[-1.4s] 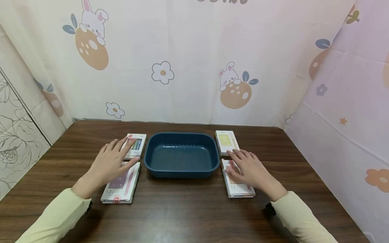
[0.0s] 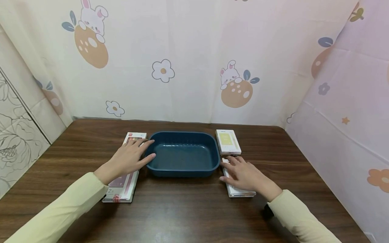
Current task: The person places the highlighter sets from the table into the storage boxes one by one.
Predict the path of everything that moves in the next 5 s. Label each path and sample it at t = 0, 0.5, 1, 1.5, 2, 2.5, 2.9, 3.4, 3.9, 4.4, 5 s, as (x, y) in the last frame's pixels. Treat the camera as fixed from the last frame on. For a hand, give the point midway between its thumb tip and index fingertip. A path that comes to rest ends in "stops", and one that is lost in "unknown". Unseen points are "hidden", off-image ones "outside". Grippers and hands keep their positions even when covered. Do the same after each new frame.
white highlighter box with orange panel: (237, 178) (237, 178) (237, 178) (238, 176) (239, 172) (238, 162) (233, 154) (220, 149) (209, 145) (201, 145) (200, 152)
right hand: (227, 171) (228, 172) (228, 171) (228, 170) (230, 165) (228, 155) (223, 148) (209, 145) (199, 139) (191, 139) (190, 147)

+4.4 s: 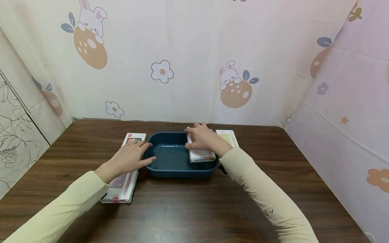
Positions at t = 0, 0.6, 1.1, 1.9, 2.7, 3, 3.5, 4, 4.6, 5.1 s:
white highlighter box with orange panel: (200, 145) (199, 152) (198, 155) stops
right hand: (190, 139) (190, 147) (189, 152) (188, 153) (196, 142) (203, 136) (220, 132) (227, 135) stops

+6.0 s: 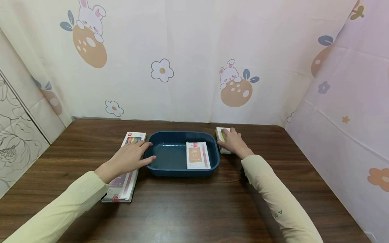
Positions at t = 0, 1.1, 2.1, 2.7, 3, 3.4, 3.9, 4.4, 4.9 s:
white highlighter box with yellow panel: (227, 140) (225, 134) (200, 141) (198, 149) (198, 151) stops
right hand: (226, 135) (225, 130) (199, 140) (196, 147) (196, 149) (195, 150) (195, 150) (199, 142) (209, 137)

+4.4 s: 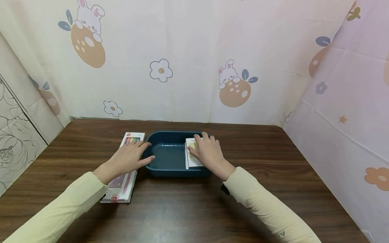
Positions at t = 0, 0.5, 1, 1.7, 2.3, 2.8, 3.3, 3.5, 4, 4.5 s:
left hand: (157, 151) (157, 151) (157, 151) (157, 151) (152, 150) (141, 157) (142, 167) (144, 168) stops
right hand: (198, 142) (208, 137) (215, 140) (215, 143) unknown

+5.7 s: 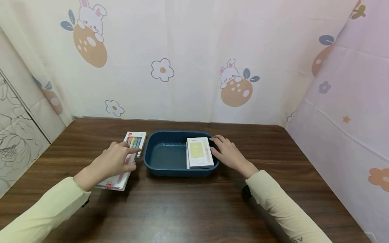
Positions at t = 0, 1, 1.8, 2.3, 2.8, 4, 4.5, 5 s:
white highlighter box with purple panel: (118, 169) (133, 152) (160, 142) (166, 148) (167, 154) stops
left hand: (142, 158) (157, 140) (182, 130) (186, 137) (187, 144) (186, 148) (186, 145) (178, 136)

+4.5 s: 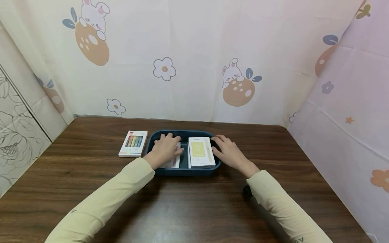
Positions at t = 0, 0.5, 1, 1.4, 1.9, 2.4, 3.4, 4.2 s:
white box of multicolored highlighters: (134, 143) (134, 143) (134, 143) (134, 143) (134, 143) (134, 144) (133, 143) (133, 133)
left hand: (187, 145) (180, 135) (164, 130) (150, 129) (145, 135) (147, 138) (147, 139) (146, 128)

